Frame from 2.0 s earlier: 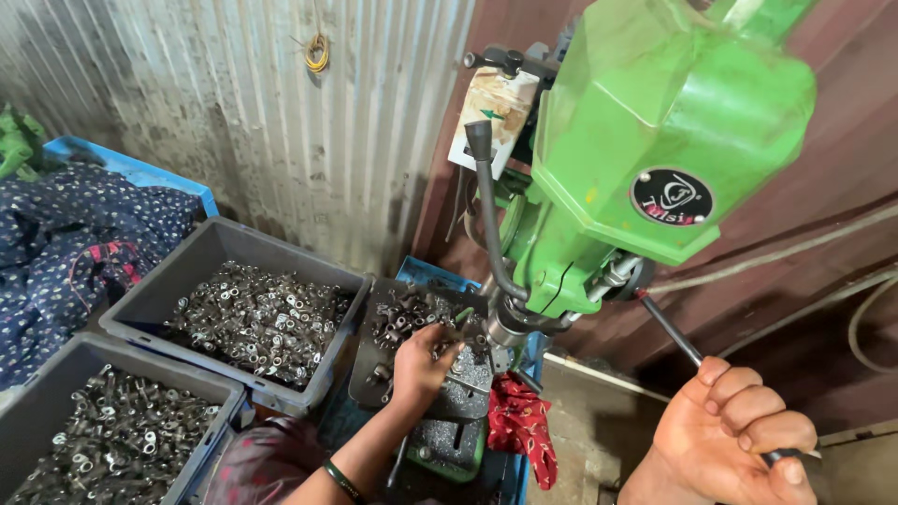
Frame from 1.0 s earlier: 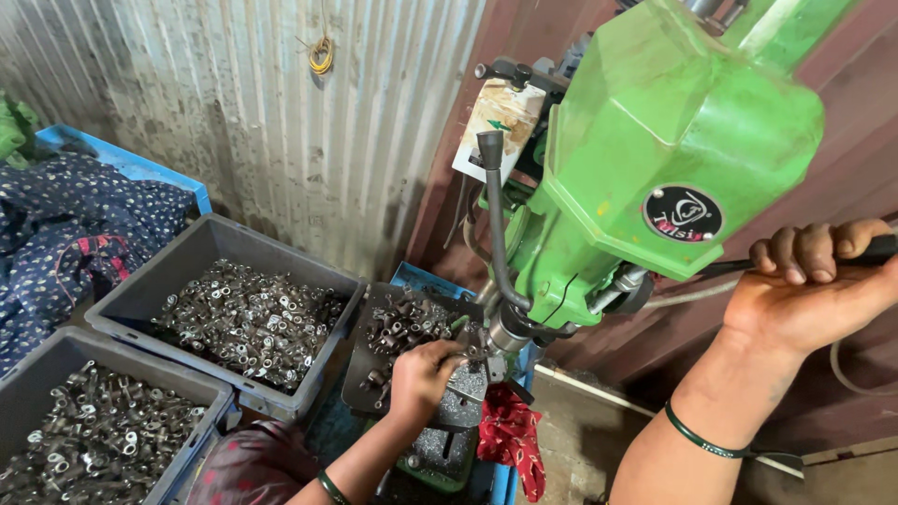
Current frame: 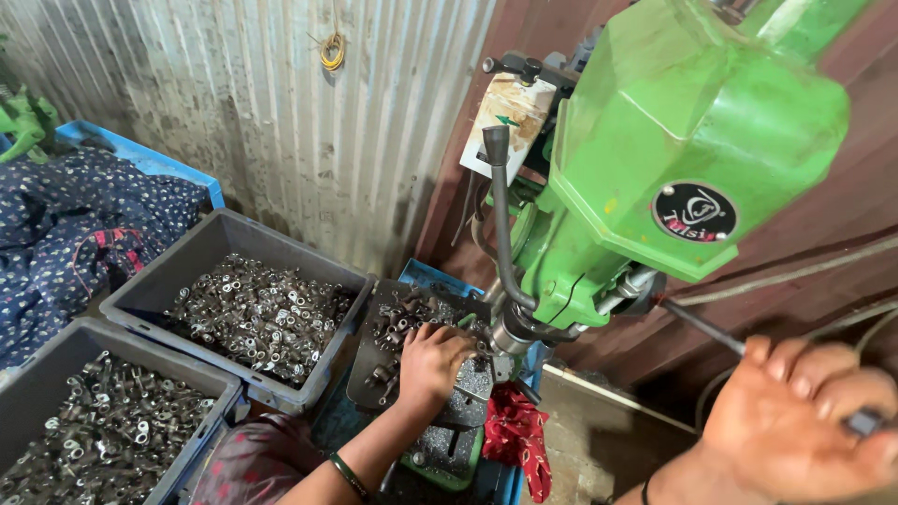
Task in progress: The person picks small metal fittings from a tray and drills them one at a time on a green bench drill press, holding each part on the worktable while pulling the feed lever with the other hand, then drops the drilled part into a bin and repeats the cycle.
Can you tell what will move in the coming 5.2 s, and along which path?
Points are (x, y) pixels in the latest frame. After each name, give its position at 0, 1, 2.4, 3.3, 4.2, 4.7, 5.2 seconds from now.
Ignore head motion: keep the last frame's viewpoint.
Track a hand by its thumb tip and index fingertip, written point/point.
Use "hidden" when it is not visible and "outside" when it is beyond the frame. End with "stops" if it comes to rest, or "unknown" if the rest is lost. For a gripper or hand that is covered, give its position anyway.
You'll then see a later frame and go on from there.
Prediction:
black drill press feed lever: (744, 351) (755, 285) (770, 279) (704, 372) (759, 299) (781, 302) (776, 302)
small metal fitting: (477, 351) (455, 349) hidden hidden hidden hidden hidden
left hand: (470, 355)/(471, 346) (441, 357)/(445, 347) (480, 362)/(468, 347) (463, 360)/(473, 337) (461, 361)/(462, 347) (463, 361)/(465, 347) (471, 355)/(476, 340)
right hand: (884, 449)/(806, 432) (879, 299)/(831, 317) outside/(846, 295) (789, 459)/(745, 453) outside/(834, 337) outside/(864, 343) outside/(891, 341)

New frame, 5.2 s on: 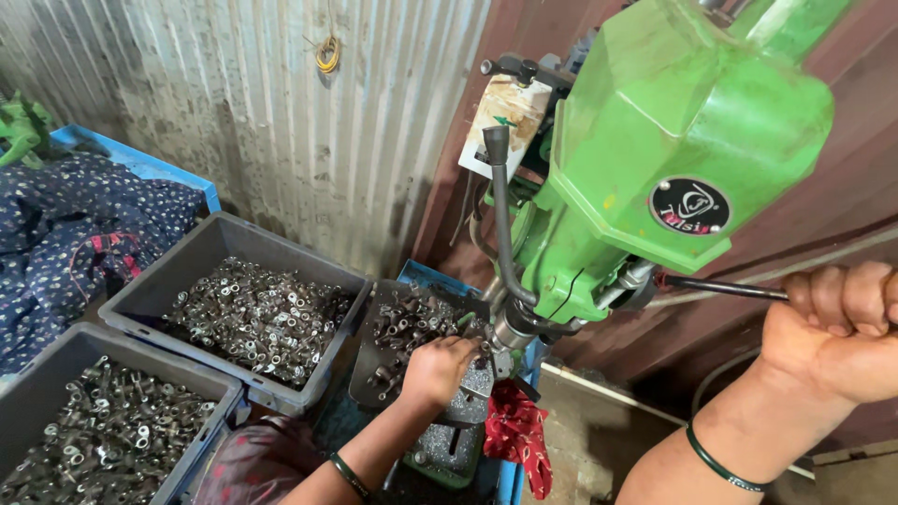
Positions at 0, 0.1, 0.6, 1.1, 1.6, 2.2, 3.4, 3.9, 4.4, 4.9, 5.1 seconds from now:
black drill press feed lever: (775, 295) (773, 305) (713, 374) (761, 302) (747, 346) (755, 278) (769, 273) (767, 276) (705, 366) (758, 311) (773, 265)
left hand: (475, 355)/(479, 340) (473, 356)/(478, 339) (471, 352)/(477, 336) (469, 349)/(476, 337) (471, 350)/(478, 336) (463, 346)/(466, 334) (477, 351)/(470, 341) (481, 354)/(477, 341) (482, 345)/(476, 335) (451, 334)/(436, 332) (471, 337)/(463, 354)
right hand: outside/(887, 329) outside/(873, 355) (788, 453)/(779, 464) (893, 319)/(858, 347) (866, 389)/(826, 409) (896, 271)/(852, 309) outside/(873, 288) outside/(871, 296) (809, 457)/(760, 452) outside/(856, 363) outside/(882, 267)

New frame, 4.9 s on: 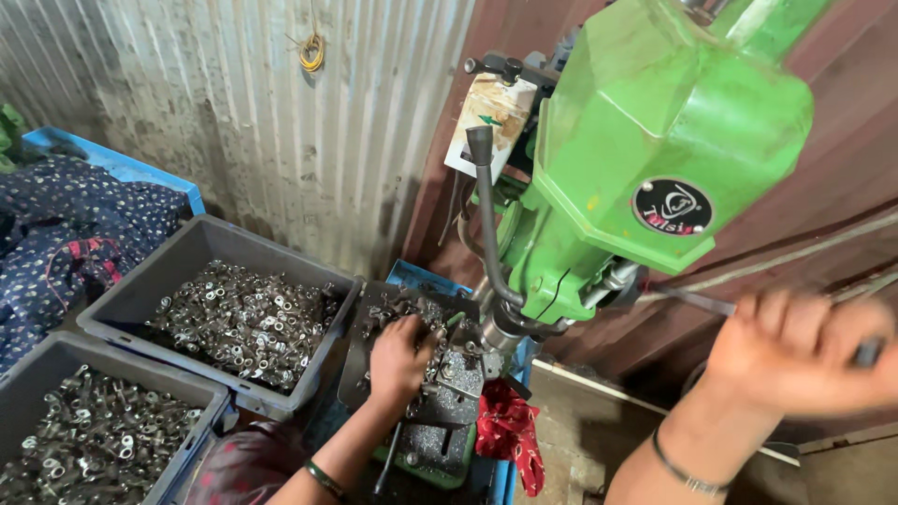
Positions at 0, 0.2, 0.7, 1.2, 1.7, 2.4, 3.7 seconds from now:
black drill press feed lever: (737, 311) (751, 266) (747, 267) (714, 347) (687, 368) (735, 273) (685, 365)
left hand: (437, 336)/(422, 334) (457, 339)/(449, 355) (456, 356)/(453, 346) (461, 356)/(463, 340) (463, 353)/(465, 340) (365, 373)/(356, 363) (474, 360)/(460, 338)
right hand: outside/(830, 362) outside/(855, 268) outside/(849, 269) (866, 422)/(783, 417) (782, 458)/(738, 450) (852, 261)/(823, 301) (818, 450)/(756, 442)

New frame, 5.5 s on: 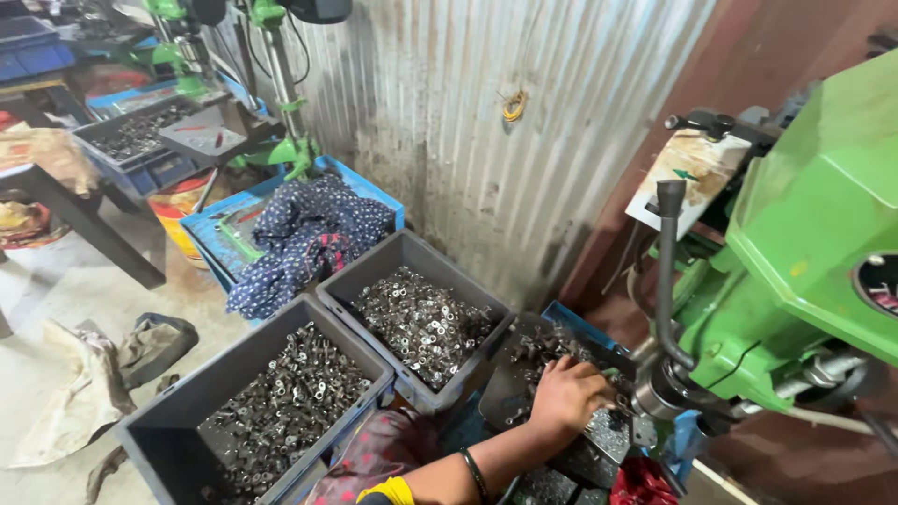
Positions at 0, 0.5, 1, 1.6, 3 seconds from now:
left hand: (611, 404)/(610, 397) (606, 396)/(605, 386) (519, 338)/(519, 317) (553, 365)/(554, 340) (614, 423)/(605, 395)

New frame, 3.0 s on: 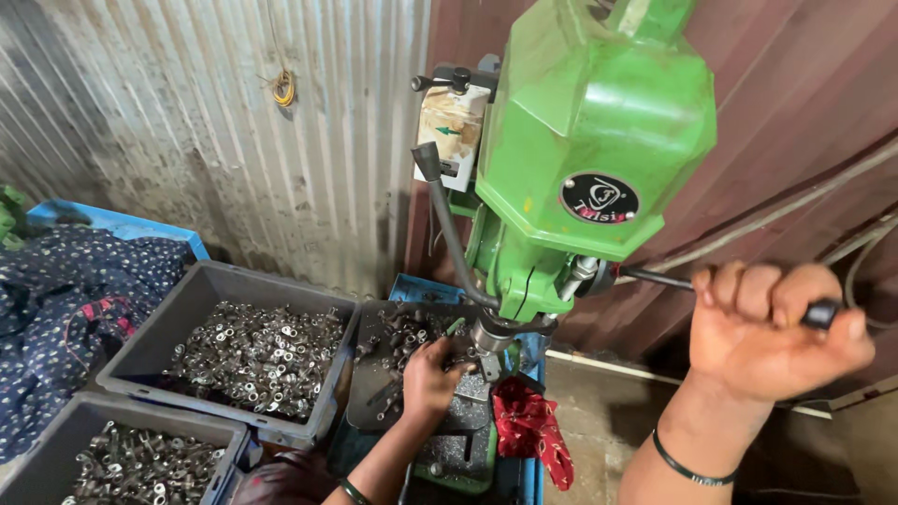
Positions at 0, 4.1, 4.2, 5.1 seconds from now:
black drill press feed lever: (702, 288) hidden (690, 251) (705, 256)
left hand: (472, 368)/(457, 347) (357, 331)/(340, 303) (373, 332)/(365, 306) (452, 369)/(447, 352)

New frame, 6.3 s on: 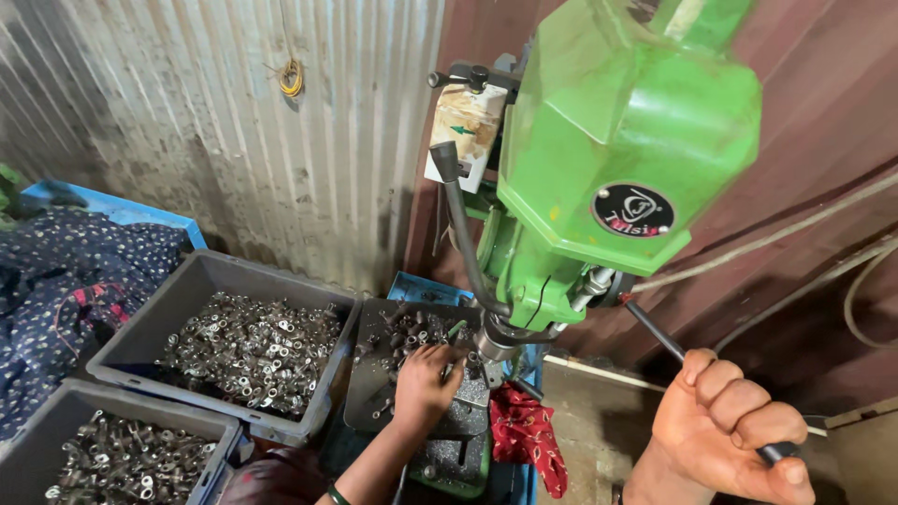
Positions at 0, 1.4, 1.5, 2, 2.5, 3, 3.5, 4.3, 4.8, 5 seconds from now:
black drill press feed lever: (685, 359) (684, 358) (685, 359) (712, 301) (725, 261) (727, 267) (729, 270) (682, 358) (712, 324) (732, 253)
left hand: (461, 362)/(460, 356) (463, 360)/(463, 349) (463, 357)/(464, 346) (459, 363)/(456, 356) (365, 349)/(351, 337) (452, 372)/(453, 356) (457, 368)/(452, 359) (462, 366)/(464, 358) (461, 355)/(457, 355) (462, 350)/(453, 359)
right hand: (806, 468)/(739, 436) (799, 462)/(738, 433) (794, 456)/(735, 429) (869, 349)/(789, 350) (880, 267)/(795, 290) outside/(797, 299) outside/(799, 300) (780, 457)/(730, 434) outside/(788, 376) outside/(817, 275)

